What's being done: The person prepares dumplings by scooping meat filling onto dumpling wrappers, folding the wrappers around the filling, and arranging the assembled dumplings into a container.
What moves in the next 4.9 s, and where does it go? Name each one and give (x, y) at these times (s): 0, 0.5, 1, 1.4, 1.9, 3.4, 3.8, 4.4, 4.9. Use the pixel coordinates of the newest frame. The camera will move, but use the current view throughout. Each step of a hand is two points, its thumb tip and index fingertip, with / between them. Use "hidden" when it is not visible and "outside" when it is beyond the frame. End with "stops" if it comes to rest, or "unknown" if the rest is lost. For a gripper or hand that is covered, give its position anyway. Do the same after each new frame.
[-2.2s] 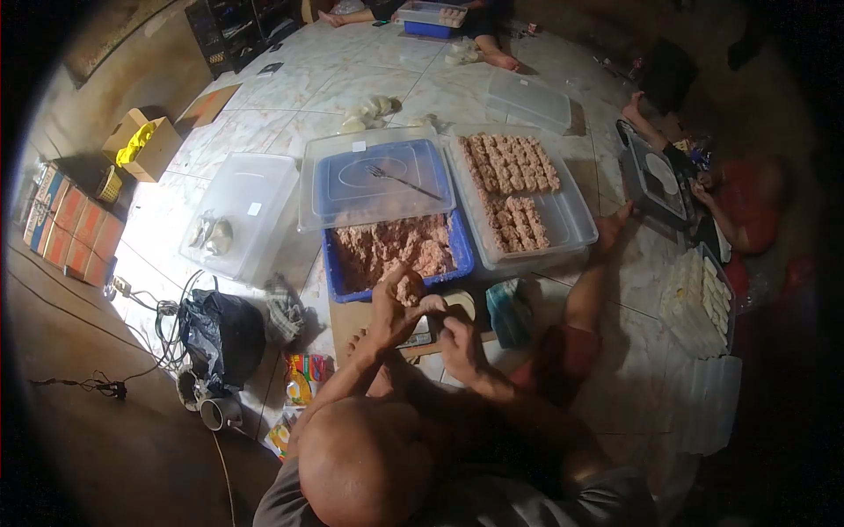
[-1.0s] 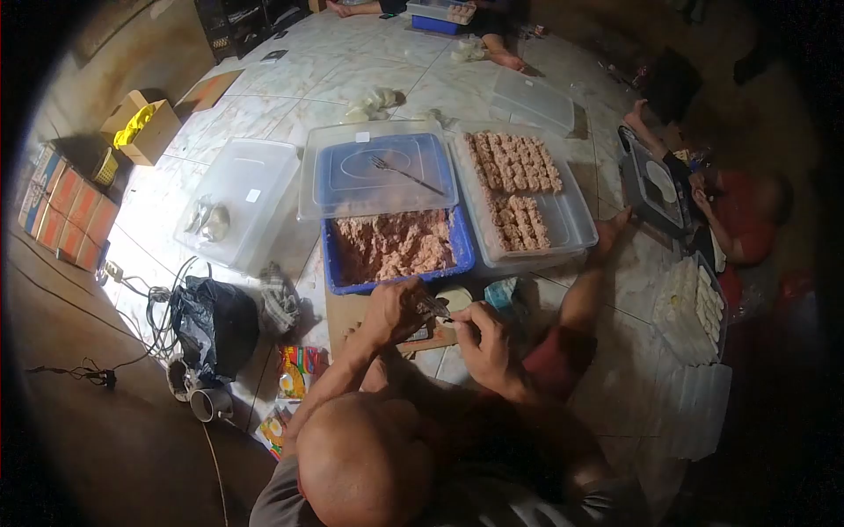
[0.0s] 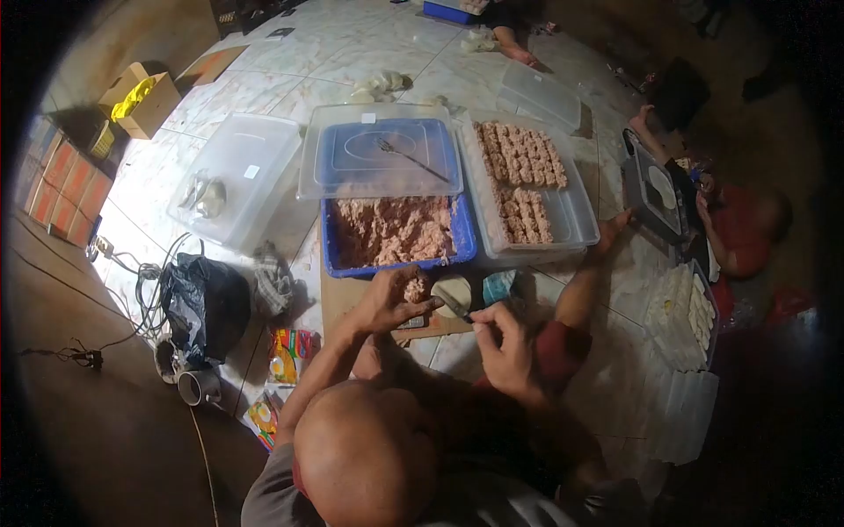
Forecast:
metal fork: (452, 306) (452, 255) (459, 295) (430, 306) (422, 309) (433, 281) (431, 224) stops
meat dumpling in round wrapper: (415, 289) (407, 299) (410, 287) (411, 290) (412, 299) (374, 285) (438, 277) (558, 233) (558, 237)
left hand: (436, 310)/(425, 289) (431, 320)/(423, 293) (430, 305)/(425, 281) (426, 309)/(415, 287) (423, 309)/(416, 291) (409, 297)/(391, 283) (433, 291)/(427, 254) (453, 327)/(448, 314) (444, 315)/(451, 300)
right hand: (479, 324)/(478, 319) (466, 273)/(464, 273) (472, 312)/(472, 306) (448, 317)/(448, 313) (441, 325)/(443, 321) (453, 294)/(452, 285) (432, 282)/(441, 260) (558, 222)/(560, 233) (452, 217)/(450, 219)

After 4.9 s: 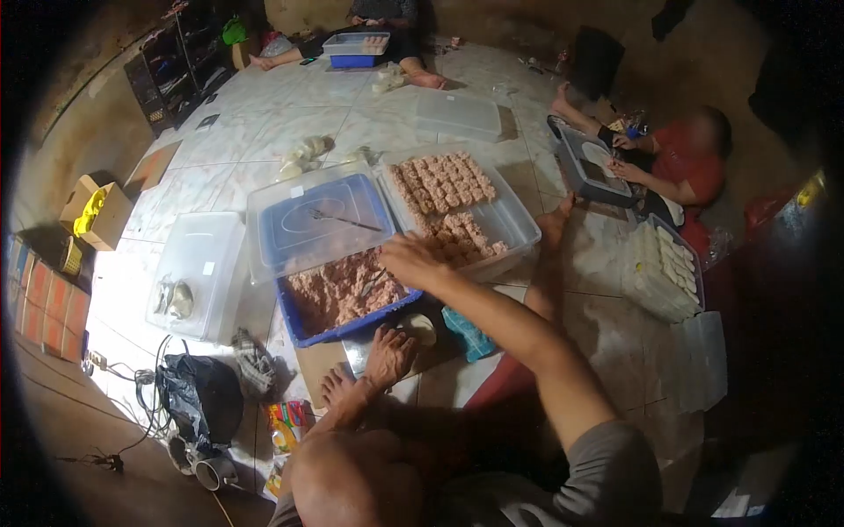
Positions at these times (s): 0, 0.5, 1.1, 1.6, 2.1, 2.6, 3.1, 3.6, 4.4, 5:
metal fork: (373, 279) (371, 273) (381, 269) (372, 290) (400, 311) (405, 315) (417, 324) (360, 332) (376, 337) (378, 355)
meat dumpling in round wrapper: hidden (400, 339) (380, 362) (382, 364) (389, 335) (389, 341) (343, 358) (341, 320) (353, 351) (358, 348)
loose pale dumpling wrappers: hidden hidden hidden hidden hidden (398, 351) (410, 351) (409, 363) (408, 381) (408, 381)
left hand: (411, 354)/(414, 339) (407, 344)/(401, 339) (396, 362)/(383, 363) (388, 365)/(386, 364) (392, 335)/(397, 328) (383, 345)/(385, 329) (333, 348)/(331, 343) (285, 316)/(334, 296) (307, 321)/(366, 322) (308, 328)/(351, 320)
right hand: (388, 264)/(388, 266) (387, 262)/(389, 263) (399, 267)/(397, 267) (381, 289)/(381, 287) (388, 338)/(400, 317) (399, 338)/(407, 321) (422, 336)/(425, 321) (384, 346)/(373, 334) (405, 339)/(392, 338) (404, 362)/(395, 359)

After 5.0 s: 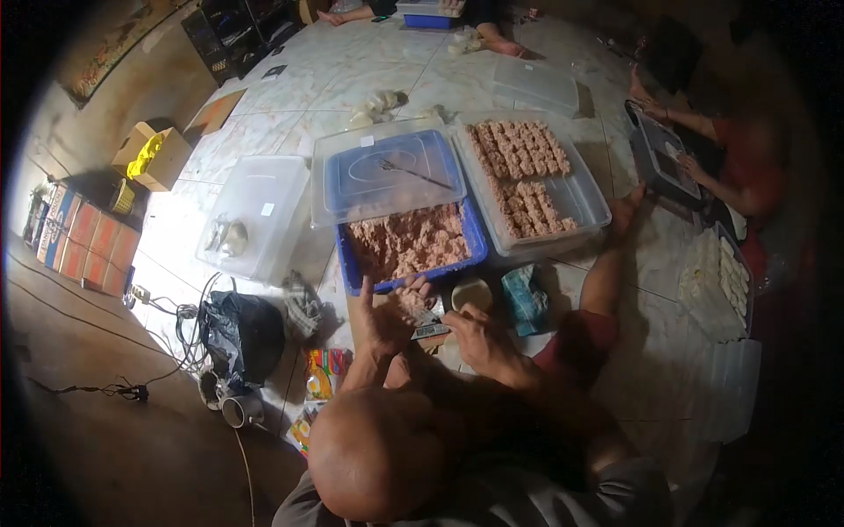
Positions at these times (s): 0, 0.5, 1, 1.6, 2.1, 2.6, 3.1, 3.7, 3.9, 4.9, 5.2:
metal fork: (433, 314) (431, 281) (461, 307) (451, 290) (462, 299) (447, 308) (457, 303) (459, 306) (439, 306) (461, 289) (447, 309)
meat dumpling in round wrapper: (413, 304) (434, 317) (420, 294) (413, 291) (404, 296) (397, 292) (391, 283) (393, 284) (411, 293) stops
left hand: (365, 277)/(410, 274) (400, 276)/(436, 274) (443, 297)/(433, 282) (433, 298)/(423, 287) (424, 298)/(414, 276) (429, 309)/(409, 273) (425, 306)/(402, 267) (421, 295)/(400, 276) (421, 300)/(412, 287) (439, 311)/(430, 288) (436, 307)/(422, 286)
right hand: (458, 325)/(449, 320) (443, 309)/(435, 301) (462, 316)/(459, 306) (470, 312)/(463, 307) (473, 321)/(467, 317) (464, 331)/(459, 325) (467, 323)/(464, 324) (478, 316)/(473, 303) (466, 316)/(459, 305) (485, 309)/(480, 299) (477, 329)/(471, 322)

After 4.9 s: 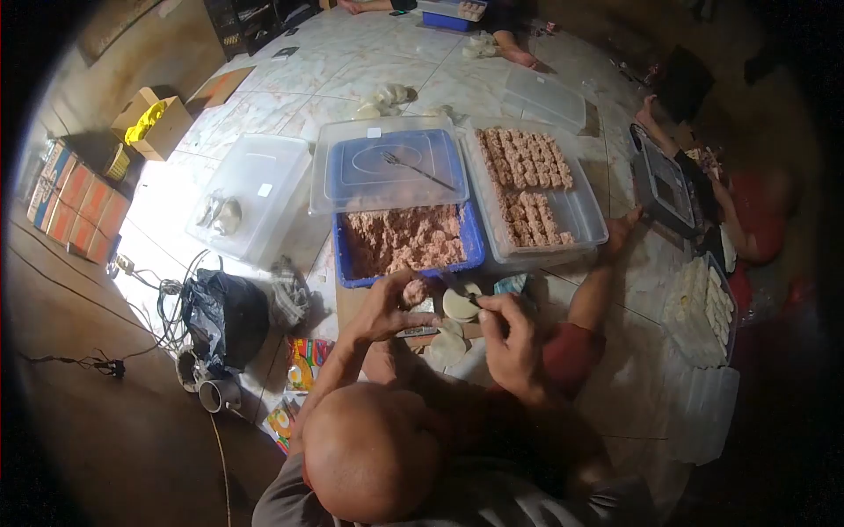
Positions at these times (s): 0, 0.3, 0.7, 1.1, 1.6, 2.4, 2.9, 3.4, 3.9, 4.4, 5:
metal fork: (462, 291) (444, 310) (447, 297) (438, 314) (438, 311) (451, 251) (454, 227) (454, 227) (427, 235) (414, 252) (410, 251)
meat dumpling in round wrapper: (414, 292) (408, 295) (411, 303) (422, 305) (420, 300) (420, 296) (570, 215) (569, 237) (577, 236) stops
left hand: (436, 311)/(429, 287) (433, 307)/(420, 285) (425, 320)/(422, 298) (436, 325)/(432, 299) (439, 313)/(429, 291) (445, 319)/(432, 289) (447, 305)/(445, 286) (452, 318)/(447, 308) (455, 317)/(457, 304) (437, 322)/(430, 310) (421, 320)/(414, 314)
right hand: (486, 314)/(482, 303) (473, 333)/(468, 325) (472, 326)/(470, 318) (458, 333)/(457, 326) (463, 327)/(460, 321) (467, 265)/(463, 250) (561, 218)/(564, 207) (571, 217)/(570, 227) (443, 222)/(443, 223) (428, 243)/(425, 242) (418, 247)/(412, 248)

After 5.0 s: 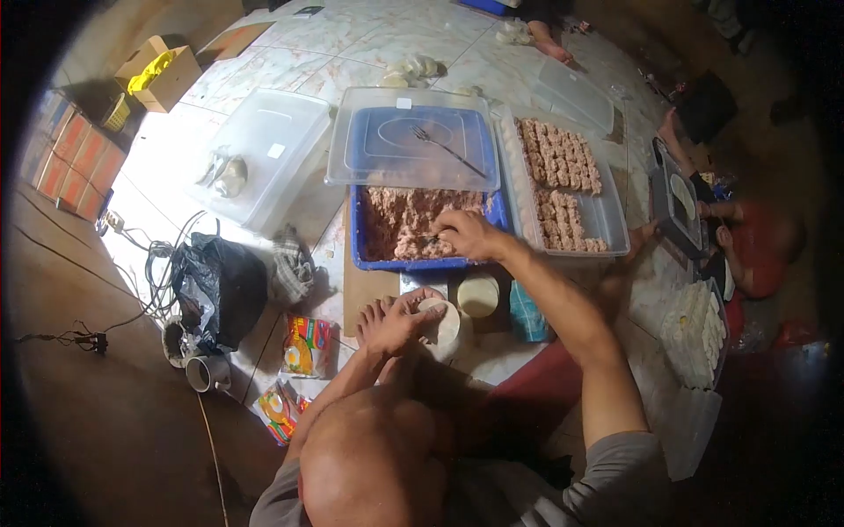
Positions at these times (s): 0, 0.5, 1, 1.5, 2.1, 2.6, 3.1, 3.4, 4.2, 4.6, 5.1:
metal fork: (435, 237) (439, 259) (454, 288) (451, 308) (462, 307) (465, 279) (467, 303) (462, 306) (468, 292) (464, 293) (477, 288)
meat dumpling in round wrapper: (440, 324) (419, 252) (419, 279) (419, 291) (442, 300) (450, 320) (440, 292) (444, 281) (412, 273) (442, 271) (434, 267)
left hand: (441, 313)/(430, 304) (355, 230)/(426, 220) (362, 251)/(425, 243) (376, 256)/(428, 258) (410, 258)/(453, 275) (456, 326)/(466, 298) (462, 294)/(455, 284) (473, 302)/(453, 265) (447, 296)/(429, 259) (462, 288)/(439, 258) (465, 299)/(449, 269)
right hand: (444, 234)/(437, 233) (462, 263)/(455, 258) (474, 307)/(472, 307) (475, 320)/(468, 318) (475, 311)/(475, 306) (465, 299)/(463, 280) (487, 306)/(481, 296) (472, 322)/(469, 322) (477, 317)/(473, 312) (473, 314)/(469, 309) (498, 313)/(495, 300)

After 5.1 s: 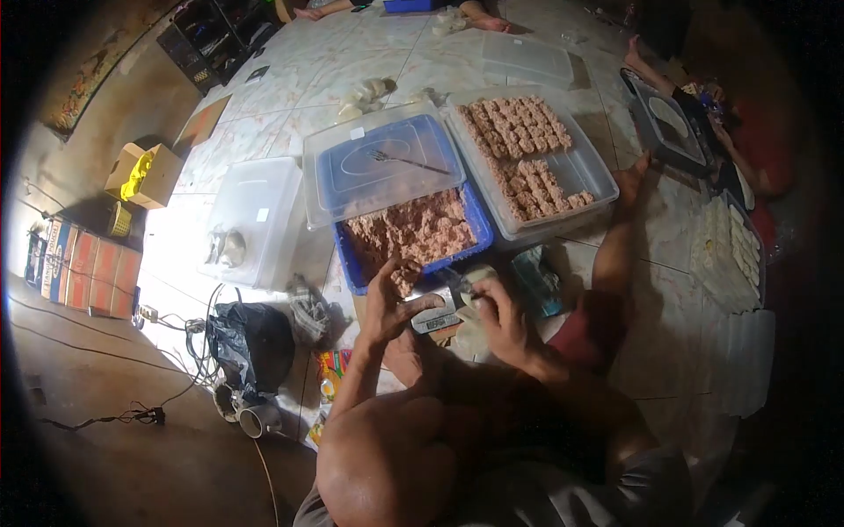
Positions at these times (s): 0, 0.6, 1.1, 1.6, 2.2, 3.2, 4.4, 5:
metal fork: (456, 283) (448, 303) (452, 307) (451, 295) (465, 284) (470, 229) (470, 229) (430, 236)
meat dumpling in round wrapper: (405, 277) (427, 294) (432, 298) (433, 291) (427, 297) (560, 179) (601, 194) (601, 194)
left hand: (442, 297)/(421, 274) (449, 307)/(441, 282) (456, 301)/(445, 286) (449, 298)/(436, 280) (445, 307)/(440, 291) (455, 305)/(454, 297) (383, 303)/(359, 264) (410, 339)/(402, 326)
right hand: (481, 302)/(476, 290) (469, 310)/(471, 307) (477, 314)/(481, 309) (476, 306)/(480, 305) (487, 306)/(490, 304) (558, 188)/(556, 176) (495, 271)/(486, 254) (447, 228)/(449, 227)

